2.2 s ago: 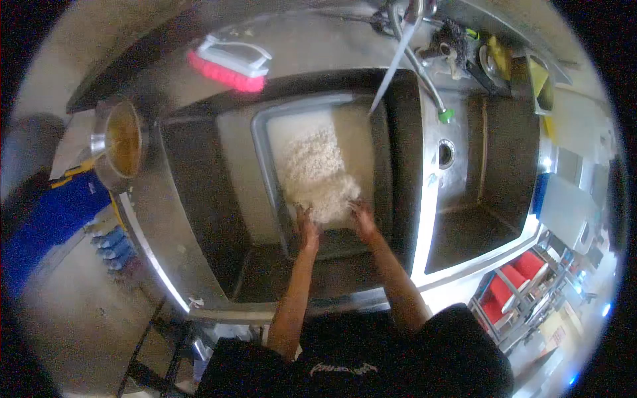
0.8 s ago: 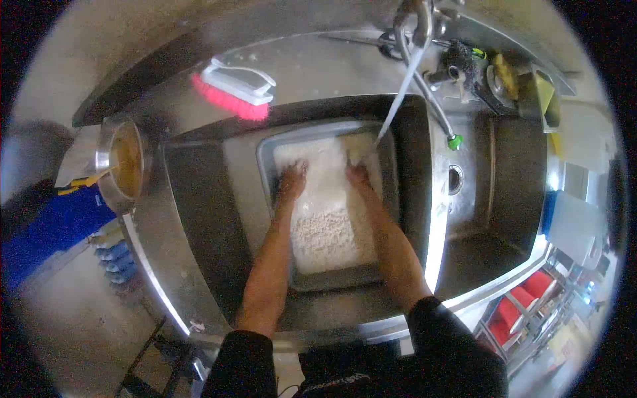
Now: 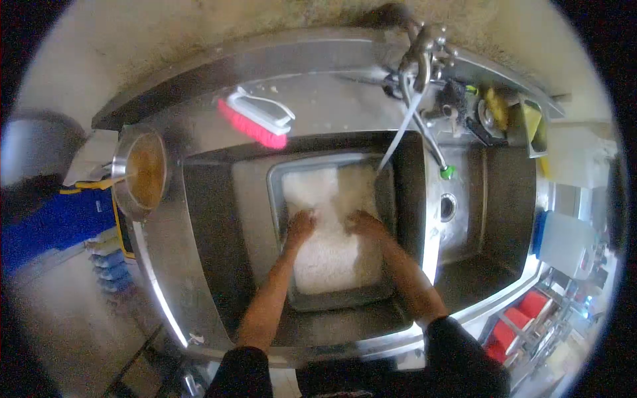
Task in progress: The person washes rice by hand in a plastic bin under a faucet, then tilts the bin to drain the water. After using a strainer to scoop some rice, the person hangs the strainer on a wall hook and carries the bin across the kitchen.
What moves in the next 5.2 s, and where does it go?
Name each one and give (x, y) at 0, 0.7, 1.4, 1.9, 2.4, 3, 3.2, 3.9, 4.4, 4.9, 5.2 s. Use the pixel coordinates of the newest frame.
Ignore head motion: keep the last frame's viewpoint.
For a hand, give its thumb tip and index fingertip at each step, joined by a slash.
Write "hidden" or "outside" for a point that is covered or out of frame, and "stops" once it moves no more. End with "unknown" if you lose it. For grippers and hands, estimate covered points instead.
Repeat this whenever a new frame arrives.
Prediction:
left hand: (307, 212)/(309, 199) (335, 249)/(323, 233) (321, 237)/(316, 224) (327, 249)/(321, 241) (321, 228)/(315, 216) (318, 224)/(313, 214) (326, 241)/(321, 227) (331, 237)/(326, 222) (317, 232)/(315, 222) (323, 264)/(323, 254) (323, 235)/(322, 223)
right hand: (350, 218)/(353, 205) (341, 248)/(347, 230) (339, 219)/(345, 201) (338, 227)/(341, 213) (340, 222)/(345, 206) (337, 244)/(341, 226) (345, 252)/(346, 239) (333, 234)/(334, 219) (344, 256)/(346, 242) (349, 262)/(351, 245) (341, 243)/(343, 229)

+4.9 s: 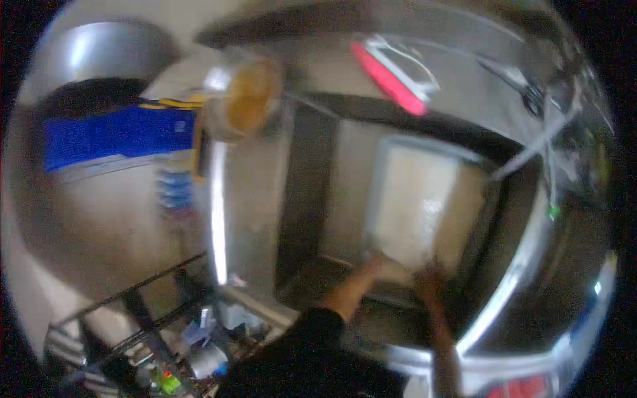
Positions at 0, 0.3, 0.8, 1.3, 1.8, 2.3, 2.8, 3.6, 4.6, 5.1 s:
left hand: (394, 259)/(398, 249) (408, 230)/(410, 217) (399, 239)/(401, 227) (405, 249)/(405, 233) (411, 223)/(408, 211) (412, 228)/(409, 219) (421, 208)/(416, 204) (427, 181)/(424, 173) (422, 227)/(418, 212) (409, 208)/(406, 195)
right hand: (422, 268)/(430, 251) (419, 245)/(427, 231) (422, 267)/(429, 255) (425, 251)/(433, 237) (436, 224)/(443, 215) (425, 227)/(433, 220) (434, 206)/(439, 198) (426, 203)/(432, 195) (423, 203)/(433, 191) (422, 237)/(433, 225)

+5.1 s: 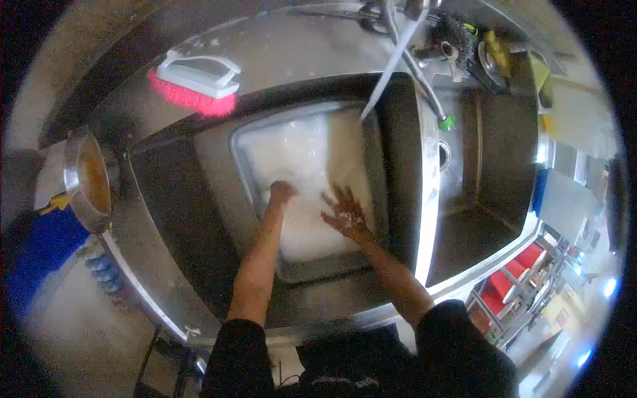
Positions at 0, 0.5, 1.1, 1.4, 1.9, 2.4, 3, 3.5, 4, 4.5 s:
left hand: (299, 182)/(291, 170) (298, 183)/(289, 174) (304, 193)/(297, 183) (306, 178)/(296, 171) (299, 228)/(294, 225) (297, 231)/(289, 228) (297, 204)/(286, 198) (291, 181)/(281, 176) (289, 142)/(274, 129) (327, 194)/(320, 179)
right hand: (323, 204)/(329, 187) (322, 198)/(326, 185) (331, 194)/(332, 186) (323, 159)/(325, 149) (351, 212)/(354, 203) (350, 216)/(351, 211) (343, 193)/(346, 185) (338, 169)/(337, 158) (331, 134)/(332, 123) (333, 194)/(332, 177)

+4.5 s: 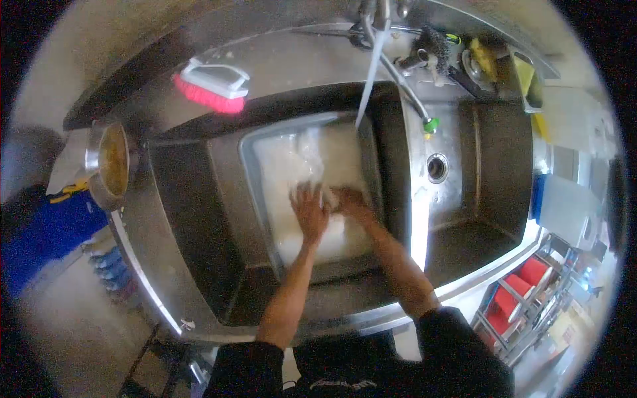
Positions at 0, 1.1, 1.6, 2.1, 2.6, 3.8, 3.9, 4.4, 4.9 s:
gray plastic bin of rice: (313, 194) (313, 194) (313, 194) (312, 193) (297, 196) (284, 199) stops
left hand: (325, 196)/(318, 182) (298, 200)/(296, 192) (304, 227)/(316, 209) (269, 226)/(260, 216) (259, 239)/(247, 227) (255, 250)/(241, 240) (258, 251)/(244, 241) (263, 251)/(247, 240) (267, 250)/(252, 242)
right hand: (331, 198)/(332, 182) (331, 193)/(332, 186) (340, 218)/(347, 204) (360, 205)/(374, 187) (383, 187)/(378, 182) (381, 188)/(372, 189) (382, 188)/(373, 189) (384, 186)/(376, 187) (383, 182)/(374, 181)

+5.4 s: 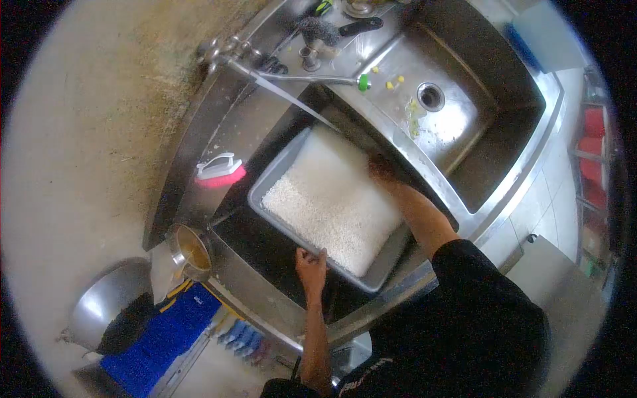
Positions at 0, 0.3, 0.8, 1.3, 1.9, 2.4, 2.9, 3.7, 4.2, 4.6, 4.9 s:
gray plastic bin of rice: (330, 207) (330, 206) (331, 204) (331, 204) (332, 203) (339, 186) stops
left hand: (325, 248)/(312, 248) (327, 247)/(313, 248) (329, 245)/(315, 244) (332, 243)/(317, 242) (330, 243)/(314, 243) (307, 220)/(302, 216) (315, 227)/(307, 218) (366, 233)/(354, 224) (314, 178)/(310, 178) (316, 182)/(310, 180) (316, 179)/(316, 182)
right hand: (380, 146)/(370, 151) (380, 146)/(369, 149) (380, 145)/(369, 149) (380, 146)/(370, 149) (382, 144)/(371, 147) (359, 154)/(361, 140) (317, 113)/(322, 124) (337, 166)/(335, 152) (337, 143)/(336, 131) (345, 156)/(340, 149) (333, 156)/(333, 150)

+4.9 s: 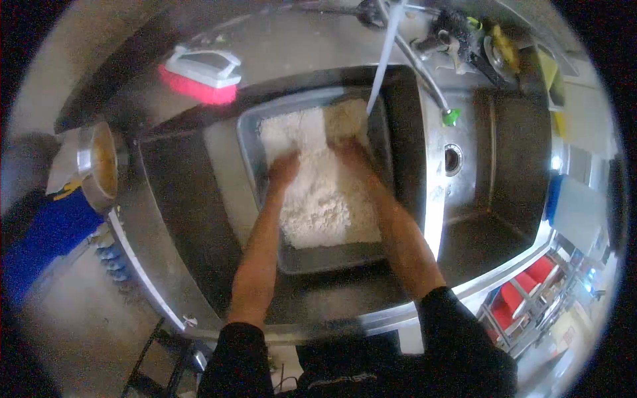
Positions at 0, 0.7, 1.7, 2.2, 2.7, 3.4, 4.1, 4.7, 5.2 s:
left hand: (296, 154)/(293, 157) (311, 174)/(302, 174) (308, 159)/(299, 155) (313, 148)/(307, 143) (324, 179)/(305, 166) (298, 151)/(291, 146) (327, 171)/(313, 162) (319, 172)/(311, 159) (321, 190)/(316, 174)
right hand: (330, 143)/(332, 137) (336, 170)/(339, 164) (323, 146)/(325, 140) (326, 135)/(333, 124) (331, 171)/(340, 150) (321, 148)/(330, 139) (333, 164)/(335, 154) (326, 170)/(329, 151) (328, 186)/(330, 168)

